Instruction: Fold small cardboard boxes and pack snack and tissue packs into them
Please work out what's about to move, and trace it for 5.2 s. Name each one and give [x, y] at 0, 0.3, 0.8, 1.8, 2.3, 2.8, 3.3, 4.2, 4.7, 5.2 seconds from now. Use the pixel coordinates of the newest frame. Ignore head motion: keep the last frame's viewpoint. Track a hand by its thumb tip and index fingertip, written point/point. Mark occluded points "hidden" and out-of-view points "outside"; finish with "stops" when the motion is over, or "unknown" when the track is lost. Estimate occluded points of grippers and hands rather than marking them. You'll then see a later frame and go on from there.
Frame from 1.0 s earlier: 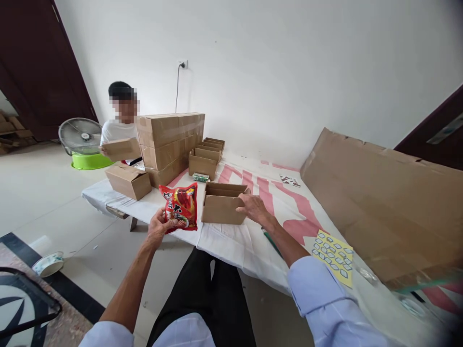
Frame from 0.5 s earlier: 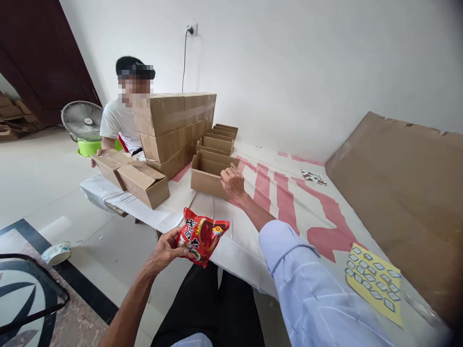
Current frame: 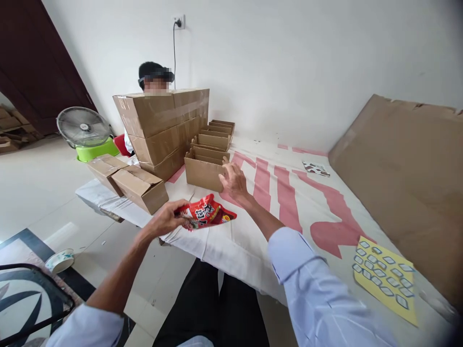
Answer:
red snack bag: [206, 213] [205, 193] [208, 183] [202, 179] [207, 169] stops
small open cardboard box: [206, 169] [205, 149] stops
small taped cardboard box: [141, 188] [141, 188] [141, 188] [141, 188] [141, 188] [141, 188] [141, 188] [141, 189] [149, 191] [197, 218]
green utility knife: [309, 261] [309, 261] [309, 261] [309, 261] [309, 261] [309, 261] [309, 261] [301, 257] stops
left hand: [189, 229]/[192, 218] [188, 191]/[197, 188] [206, 189]/[201, 176] [204, 187]/[194, 173] [209, 177]/[201, 163] [210, 175]/[202, 165] [208, 206]/[210, 196] [154, 190]/[150, 182] [138, 178]/[134, 173] [175, 213]/[170, 202]
right hand: [218, 174]/[218, 166] [245, 208]/[244, 208] [246, 232]/[243, 227] [218, 218]/[216, 206] [217, 220]/[215, 212] [216, 221]/[215, 214] [275, 246]/[271, 237] [300, 265]/[300, 255] stops

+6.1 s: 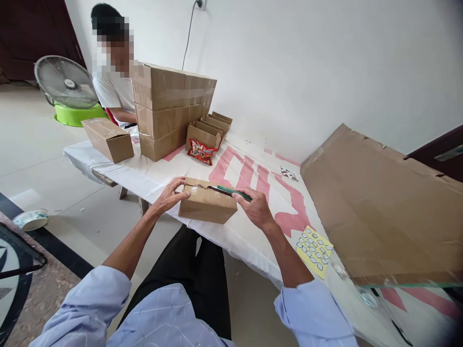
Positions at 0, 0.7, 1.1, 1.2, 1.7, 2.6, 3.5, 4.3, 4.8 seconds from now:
small taped cardboard box: [208, 201] [207, 202] [208, 201] [208, 202] [210, 203] [209, 206] [211, 209] [207, 210] [206, 211]
green utility knife: [233, 193] [209, 182] [241, 187] [262, 189] [256, 220] hidden hidden hidden [263, 231]
left hand: [188, 194]/[187, 188] [190, 196]/[191, 182] [189, 195]/[190, 184] [189, 195]/[190, 184] [190, 185]/[191, 187] [189, 190]/[190, 199] [192, 196]/[190, 203] [191, 191]/[190, 187] [195, 202]/[195, 192]
right hand: [234, 193]/[232, 194] [211, 181]/[211, 183] [241, 184]/[246, 190] [260, 188]/[262, 193] [254, 221]/[253, 216] [234, 200]/[233, 193] [241, 206]/[236, 198] [233, 204]/[232, 205] [231, 203]/[228, 208]

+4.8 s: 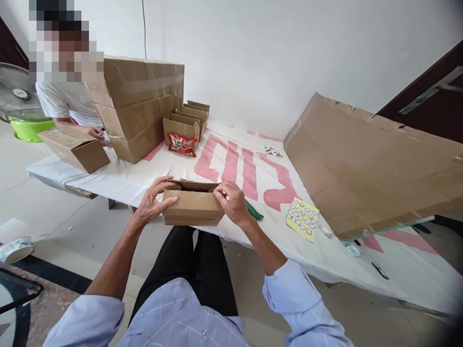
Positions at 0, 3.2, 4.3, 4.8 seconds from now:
right hand: [215, 190]/[214, 196] [323, 231]/[317, 233] [323, 232]/[319, 234] [322, 237]/[325, 231]

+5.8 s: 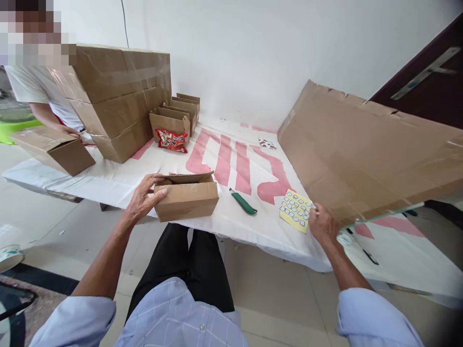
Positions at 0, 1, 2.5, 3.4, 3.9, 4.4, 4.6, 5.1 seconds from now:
small taped cardboard box: [186, 197] [179, 196] [180, 195] [180, 195] [183, 196] [189, 197] [186, 198] [186, 181]
yellow snack box: hidden hidden hidden [186, 199] [186, 199] [187, 197] [188, 194] [226, 139]
left hand: [167, 189]/[167, 182] [168, 190]/[168, 181] [165, 191]/[168, 181] [174, 197]/[166, 176] [148, 188]/[151, 173] [172, 213]/[168, 176] [172, 215]/[168, 178] [172, 201]/[169, 167]
right hand: [310, 206]/[302, 202] [197, 188]/[192, 187] [199, 186]/[197, 187] [199, 199]/[204, 194] [201, 204]/[200, 196] [205, 200]/[198, 194] [204, 200]/[200, 197] [239, 157]/[243, 139]

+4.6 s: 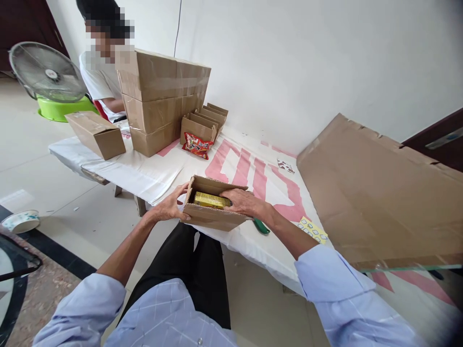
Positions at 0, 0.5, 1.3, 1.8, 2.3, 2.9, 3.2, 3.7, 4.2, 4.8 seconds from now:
small taped cardboard box: [215, 204] [215, 188] [250, 177] [257, 191] stops
yellow snack box: [212, 200] [269, 159] [259, 205] [219, 200] [196, 171] [191, 191] [197, 174] [204, 165] [208, 158] [199, 196]
left hand: [192, 217]/[193, 180] [193, 203]/[195, 170] [228, 190]/[221, 167] [202, 197]/[199, 190] [183, 176]/[178, 164] [183, 194]/[179, 183] [186, 181]/[183, 166] [192, 177]/[188, 153] [196, 173]/[190, 142] [188, 204]/[187, 180]
right hand: [223, 209]/[219, 205] [273, 177]/[279, 161] [270, 213]/[268, 197] [237, 200]/[240, 184] [215, 180]/[218, 164] unknown

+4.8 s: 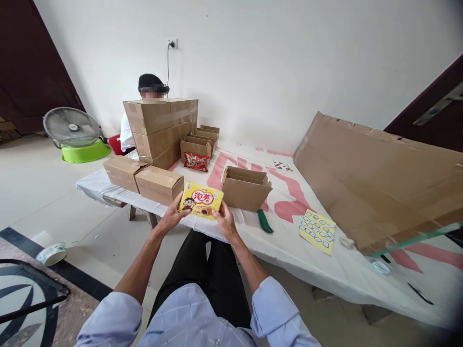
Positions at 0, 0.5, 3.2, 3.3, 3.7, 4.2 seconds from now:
small taped cardboard box: [246, 189] [246, 189] [213, 149] stops
yellow snack box: [201, 200] [225, 218] [234, 223] [235, 221] [237, 218] [204, 161]
left hand: [193, 210]/[190, 191] [214, 193]/[214, 180] [214, 157]/[206, 157] unknown
right hand: [212, 208]/[214, 196] [231, 227]/[234, 220] [241, 233]/[245, 226] [241, 231]/[245, 225] [240, 228]/[246, 220] [244, 230]/[243, 223]

